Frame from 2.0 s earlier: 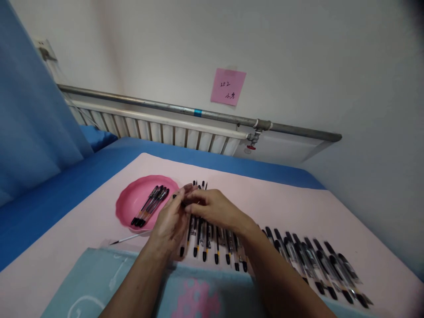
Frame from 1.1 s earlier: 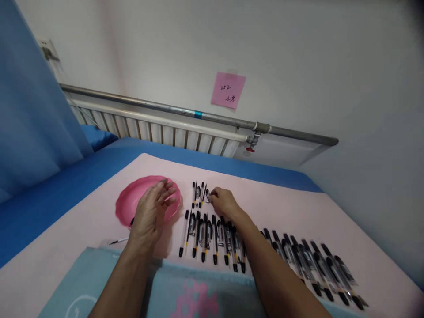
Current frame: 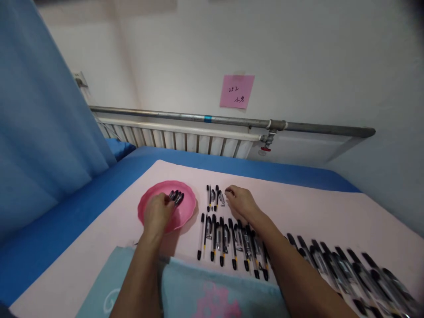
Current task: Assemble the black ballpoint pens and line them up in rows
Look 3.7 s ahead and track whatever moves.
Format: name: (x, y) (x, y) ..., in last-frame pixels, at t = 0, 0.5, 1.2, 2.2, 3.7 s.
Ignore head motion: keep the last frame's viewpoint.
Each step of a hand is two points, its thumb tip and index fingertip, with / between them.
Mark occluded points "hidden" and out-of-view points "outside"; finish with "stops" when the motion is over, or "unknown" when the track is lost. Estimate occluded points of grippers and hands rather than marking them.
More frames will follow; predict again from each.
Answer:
black ballpoint pen: hidden (173, 198) (185, 196) (191, 207) (189, 205)
clear and black pen cap: hidden hidden (177, 182) (170, 202) (165, 200)
left hand: (171, 201)/(170, 201) (177, 203)/(173, 206) (179, 184)/(184, 182) (173, 185)/(178, 184) (167, 183)/(171, 182)
right hand: (228, 192)/(224, 193) (224, 190)/(219, 191) (197, 215)/(193, 217) (195, 217)/(196, 212) (193, 207)/(193, 211)

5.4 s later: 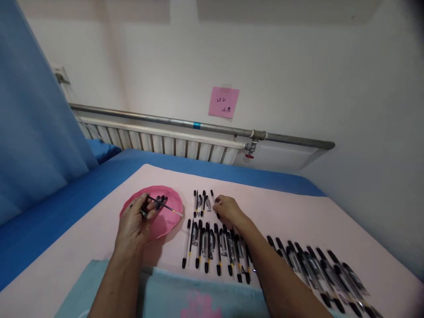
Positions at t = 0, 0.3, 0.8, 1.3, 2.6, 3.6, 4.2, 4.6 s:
thin pen refill: hidden (169, 208) (169, 209) (180, 212) (212, 204) hidden hidden hidden
clear and black pen cap: hidden (145, 213) (149, 215) (162, 218) (173, 221) (177, 222) (174, 222) (178, 221)
right hand: (216, 206)/(214, 202) (212, 208)/(211, 206) (212, 208)/(209, 202) (207, 203)/(204, 204) (214, 205)/(212, 204) (188, 214)/(184, 215) (218, 214)/(219, 218) (211, 208)/(209, 213)

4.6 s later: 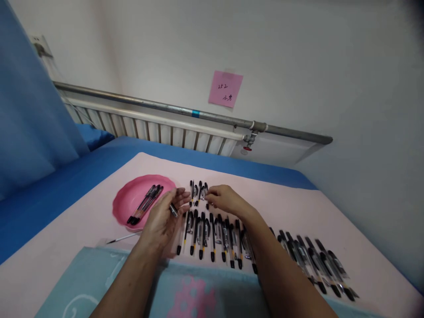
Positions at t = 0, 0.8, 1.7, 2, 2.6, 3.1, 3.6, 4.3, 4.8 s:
clear and black pen cap: (174, 210) (212, 192) stops
black ballpoint pen: hidden hidden (153, 189) (176, 188) (179, 206) (178, 203) (172, 197) (174, 199) (180, 192)
clear and black pen cap: hidden hidden (155, 173) (168, 175) (138, 186) (142, 190) (147, 195) (147, 196) (135, 195)
left hand: (177, 189)/(183, 189) (145, 188)/(145, 185) (156, 187)/(156, 190) (176, 186)/(175, 185) (137, 180)/(136, 180) (163, 183)/(166, 183) (155, 180)/(157, 180) (155, 179)/(158, 180) (141, 180)/(139, 180)
right hand: (207, 198)/(205, 203) (215, 195)/(215, 194) (210, 187)/(207, 189) (185, 205)/(181, 206) (188, 215)/(187, 215) (183, 213)/(183, 215) (180, 209)/(179, 205) (179, 203)/(177, 205) (188, 200)/(188, 201)

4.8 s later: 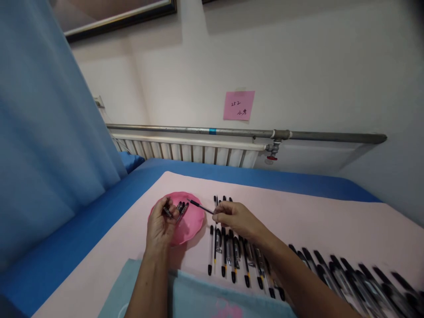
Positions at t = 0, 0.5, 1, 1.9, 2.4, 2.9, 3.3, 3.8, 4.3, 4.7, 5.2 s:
black ballpoint pen: (206, 209) (211, 215) (245, 212) (242, 213) stops
thin pen refill: hidden (184, 205) (191, 208) (213, 217) (246, 209) hidden hidden hidden hidden hidden hidden
clear and black pen cap: (167, 212) (169, 214) (171, 215) (199, 224) (208, 226) (208, 226) (210, 227) (208, 229) (215, 225) (231, 218) (245, 211)
left hand: (172, 198)/(170, 198) (174, 198)/(171, 201) (176, 200)/(174, 203) (208, 209)/(204, 211) (210, 212)/(213, 212) (211, 212)/(215, 214) (210, 212)/(213, 210) (212, 211)/(216, 213) (214, 210)/(220, 210) (215, 208)/(218, 205) (202, 204)/(206, 203)
right hand: (215, 217)/(215, 218) (223, 217)/(221, 221) (247, 216)/(246, 216) (225, 222)/(221, 224) (248, 215)/(245, 216) (247, 213)/(242, 211) (219, 226)/(214, 229) (249, 222)/(246, 223) (231, 219)/(228, 223) (223, 221)/(220, 217) (247, 215)/(246, 214)

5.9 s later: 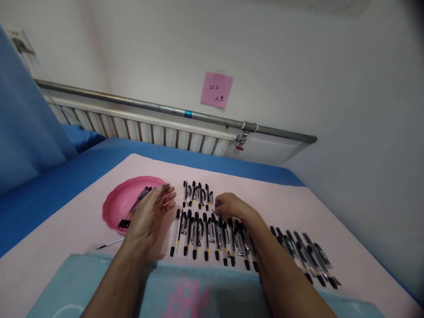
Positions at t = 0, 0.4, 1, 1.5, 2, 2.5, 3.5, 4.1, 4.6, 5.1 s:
black ballpoint pen: hidden hidden (129, 196) (150, 188) (174, 200) (176, 204) (171, 204) (172, 206) (171, 206) (179, 210)
clear and black pen cap: hidden hidden hidden (145, 171) (163, 186) (157, 191) (145, 200) (147, 201) (146, 201) (138, 198)
left hand: (162, 187)/(167, 186) (162, 187)/(166, 186) (135, 198)/(133, 197) (154, 188)/(152, 188) (164, 183)/(168, 181) (159, 186)/(164, 185) (153, 183)/(157, 183) (155, 184)/(159, 184) (155, 184)/(158, 185) (146, 182)/(148, 182)
right hand: (220, 214)/(216, 212) (218, 210)/(216, 210) (218, 201)/(218, 203) (211, 187)/(207, 190) (184, 212)/(183, 220) (184, 214)/(184, 223) (176, 215)/(178, 215) (175, 213)/(175, 216) (176, 210)/(172, 218) (185, 212)/(182, 215)

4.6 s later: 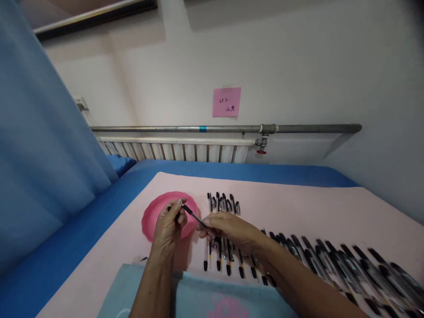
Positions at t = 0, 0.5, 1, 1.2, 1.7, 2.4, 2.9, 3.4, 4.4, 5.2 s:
black ballpoint pen: (199, 220) (207, 224) (252, 208) (248, 210) (246, 220) (241, 209) stops
thin pen refill: hidden (185, 209) (189, 211) (194, 212) (193, 213) (194, 214) (216, 223) (248, 205) hidden hidden
clear and black pen cap: (177, 216) (170, 214) (171, 214) (175, 217) (175, 220) (176, 220) (202, 226) (194, 226) (203, 220) (209, 229)
left hand: (183, 200)/(185, 200) (175, 199)/(177, 198) (175, 201)/(176, 202) (180, 201)/(180, 202) (179, 202)/(180, 203) (181, 202)/(181, 204) (207, 207)/(207, 208) (201, 208)/(198, 208) (219, 216)/(216, 219) (209, 212)/(215, 211)
right hand: (204, 224)/(202, 232) (213, 226)/(211, 229) (252, 205)/(250, 208) (248, 205)/(247, 204) (248, 223)/(246, 218) (246, 212)/(247, 213) (225, 233)/(220, 234) (250, 206)/(248, 204) (222, 225)/(216, 218) (250, 210)/(246, 209)

